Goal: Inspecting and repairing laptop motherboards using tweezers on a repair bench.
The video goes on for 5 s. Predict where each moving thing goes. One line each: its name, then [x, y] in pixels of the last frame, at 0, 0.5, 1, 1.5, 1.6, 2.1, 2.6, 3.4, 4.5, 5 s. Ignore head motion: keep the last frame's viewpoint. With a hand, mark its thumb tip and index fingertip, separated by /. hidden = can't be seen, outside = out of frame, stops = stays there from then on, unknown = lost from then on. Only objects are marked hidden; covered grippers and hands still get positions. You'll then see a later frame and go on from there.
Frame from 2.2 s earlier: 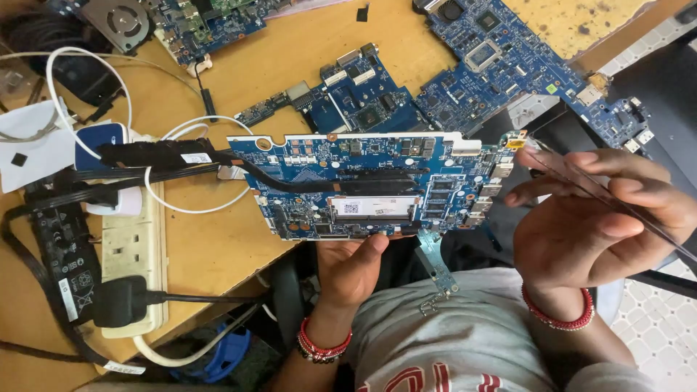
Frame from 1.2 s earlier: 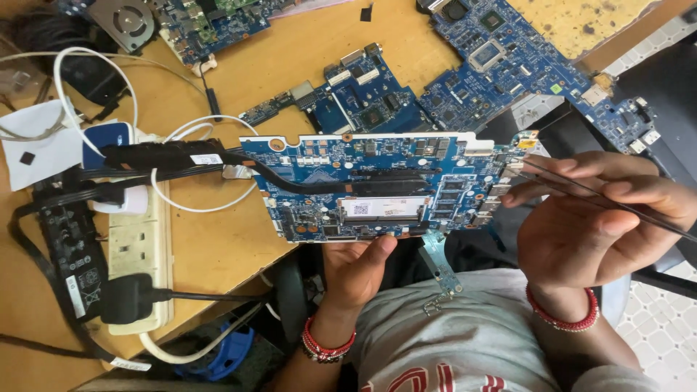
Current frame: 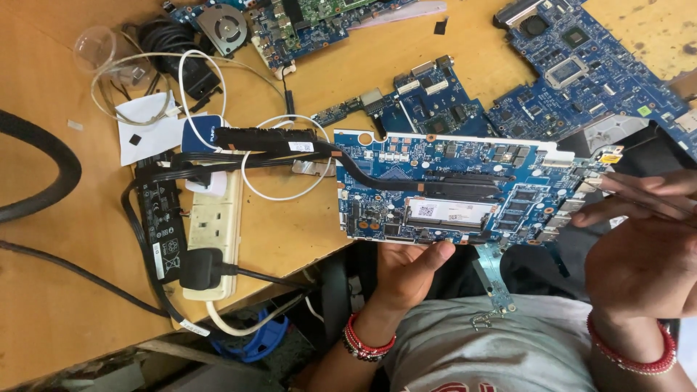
blue laptop motherboard with black heat pipe: [454, 189] [454, 188] [454, 188] [455, 189] [455, 189] [456, 189] [457, 188] [464, 187] [473, 189] [474, 189]
metal tweezers: [653, 199] [651, 196] [649, 195] [649, 195] [649, 195] [649, 194] [649, 193] [637, 183] [613, 171] [615, 172]
left hand: [448, 246]/[429, 196] [448, 246]/[419, 189] [448, 246]/[421, 192] [448, 246]/[421, 192] [447, 245]/[421, 191] [450, 245]/[437, 202] [451, 246]/[439, 202] [455, 249]/[448, 224] [461, 252]/[464, 225] [462, 250]/[466, 231]
right hand: outside/[637, 184] outside/[635, 181] outside/[639, 177] outside/[640, 178] outside/[640, 178] outside/[646, 178] outside/[644, 178] [669, 222]/[643, 167] [637, 200]/[600, 194] [625, 210]/[602, 202]

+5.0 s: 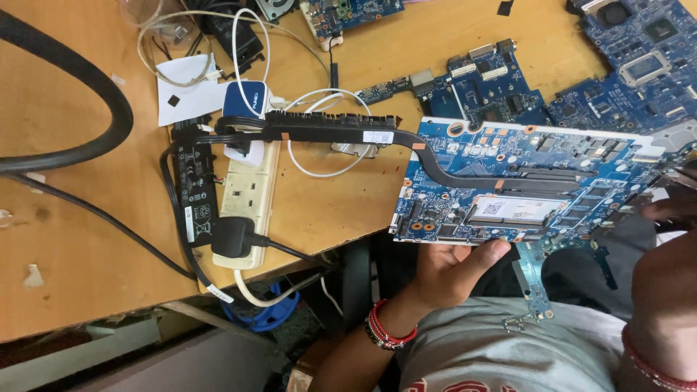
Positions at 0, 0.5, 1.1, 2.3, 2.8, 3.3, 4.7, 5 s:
blue laptop motherboard with black heat pipe: [525, 183] [524, 182] [520, 182] [517, 181] [502, 179] [488, 179] [495, 180] [496, 180]
metal tweezers: [683, 181] [687, 183] [691, 183] outside outside outside outside outside
left hand: [503, 246]/[509, 227] [503, 249]/[503, 224] [499, 250]/[503, 242] [499, 245]/[504, 231] [496, 240]/[490, 206] [489, 239]/[451, 237] [492, 237]/[467, 185] [491, 237]/[466, 184]
right hand: [689, 223]/[660, 212] [690, 227]/[667, 202] outside/[661, 222] outside outside outside outside outside

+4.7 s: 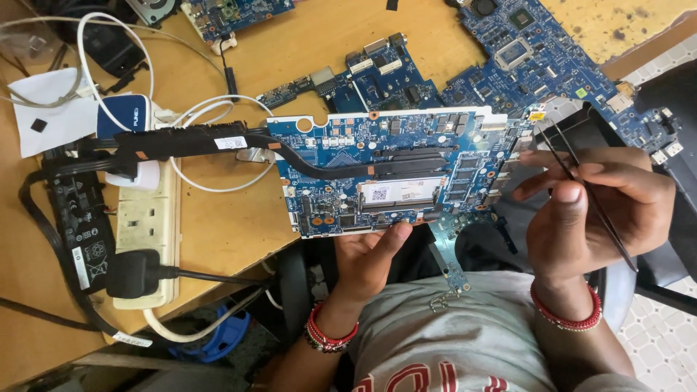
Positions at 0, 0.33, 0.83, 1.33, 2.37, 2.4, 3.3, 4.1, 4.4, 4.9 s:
blue laptop motherboard with black heat pipe: [399, 171] [400, 171] [402, 171] [400, 169] [398, 163] [398, 163] [405, 166] [425, 177] [427, 180] [421, 173]
metal tweezers: [588, 194] [589, 195] [589, 195] [590, 194] [530, 208] [529, 208] [514, 209] [483, 215] [462, 217] [455, 218]
left hand: [404, 227]/[375, 179] [403, 227]/[374, 179] [404, 228]/[379, 180] [406, 228]/[377, 178] [406, 227]/[379, 181] [406, 227]/[381, 181] [415, 233]/[391, 184] [430, 242]/[417, 204] [427, 244]/[417, 204] [424, 239]/[414, 197]
right hand: [575, 189]/[591, 174] [576, 188]/[594, 173] [576, 187]/[592, 172] [578, 192]/[594, 174] [484, 220]/[484, 221] [468, 228]/[474, 223] [479, 208]/[479, 205] [439, 203]/[440, 201] [425, 209]/[422, 204] [416, 214]/[414, 199]

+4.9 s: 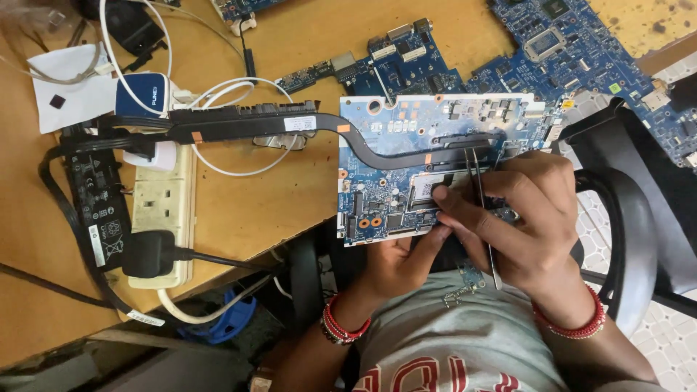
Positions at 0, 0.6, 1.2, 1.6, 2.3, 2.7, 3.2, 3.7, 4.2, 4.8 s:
blue laptop motherboard with black heat pipe: [444, 167] [447, 165] [454, 167] [459, 168] [461, 168] [460, 167] [464, 170] [464, 169] [461, 165] [459, 163]
metal tweezers: [484, 215] [497, 212] [509, 210] [511, 208] [497, 214] [498, 215] [520, 204] [514, 207] stops
left hand: [443, 235]/[435, 191] [446, 235]/[437, 189] [449, 235]/[440, 189] [451, 235]/[442, 191] [450, 235]/[445, 192] [449, 232]/[443, 190] [456, 235]/[452, 197] [454, 236]/[447, 193] stops
right hand: [441, 209]/[440, 193] [455, 206]/[449, 193] [469, 202]/[457, 189] [466, 198]/[458, 187] [456, 206]/[448, 191] [454, 206]/[449, 195] [478, 193]/[468, 182] [475, 198]/[463, 186] [470, 200]/[464, 191] [473, 201]/[468, 192]

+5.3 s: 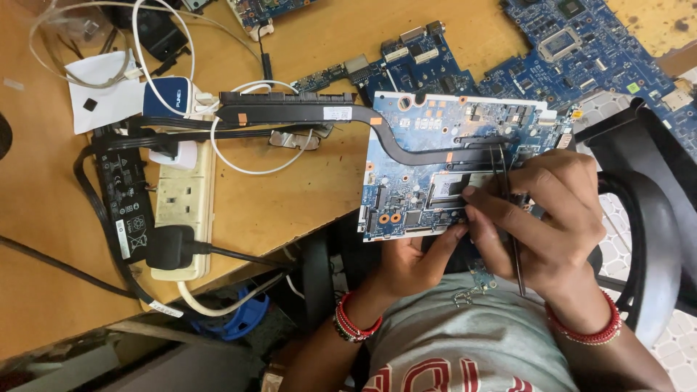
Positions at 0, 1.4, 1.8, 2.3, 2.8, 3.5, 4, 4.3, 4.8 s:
blue laptop motherboard with black heat pipe: [466, 164] [473, 166] [458, 161] [452, 161] [451, 160] [453, 164] stops
metal tweezers: [510, 218] [507, 219] [540, 211] [543, 214] [540, 215] [542, 213] [543, 213] stops
left hand: [458, 233]/[457, 196] [461, 236]/[459, 196] [457, 229]/[453, 189] [455, 228]/[454, 193] [457, 229]/[459, 196] [460, 235]/[459, 198] [463, 237]/[461, 202] [464, 243]/[461, 211] [467, 245]/[460, 218]
right hand: [472, 206]/[468, 197] [469, 211]/[463, 198] [502, 191]/[491, 187] [500, 189]/[492, 181] [497, 188]/[491, 181] [497, 187]/[491, 179] [500, 188]/[492, 178] [498, 190]/[492, 178] [506, 192]/[496, 179]

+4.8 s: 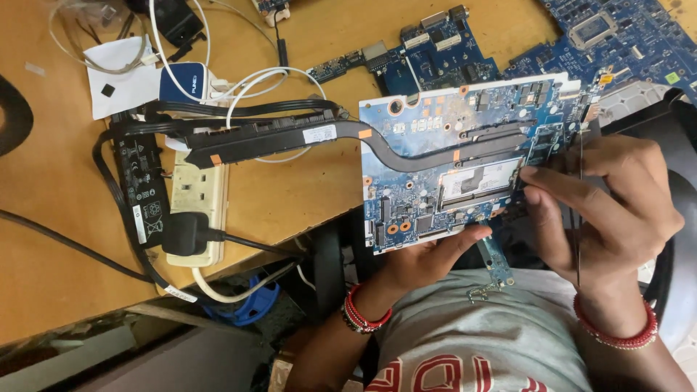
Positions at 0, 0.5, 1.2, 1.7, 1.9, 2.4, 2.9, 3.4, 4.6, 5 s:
blue laptop motherboard with black heat pipe: [475, 160] [473, 157] [470, 150] [469, 149] [470, 150] [455, 145] [447, 148] [445, 146] [452, 151] [454, 153]
metal tweezers: [578, 210] [581, 210] [583, 209] [581, 208] [583, 208] [578, 202] [573, 191] [574, 186] [578, 183] [580, 188]
left hand: [485, 240]/[479, 211] [479, 237]/[477, 220] [474, 226]/[474, 187] [472, 224]/[467, 179] [471, 223]/[465, 177] [461, 219]/[439, 170] [466, 233]/[440, 182] [456, 234]/[435, 186] [444, 235]/[442, 189] [446, 237]/[446, 212]
right hand: [534, 185]/[523, 171] [536, 184]/[524, 171] [538, 184]/[530, 171] [536, 185]/[529, 170] [539, 185]/[532, 170] [553, 182]/[530, 175] [565, 164]/[524, 165] [551, 166]/[527, 160] [568, 166]/[535, 160] [572, 171]/[536, 163]

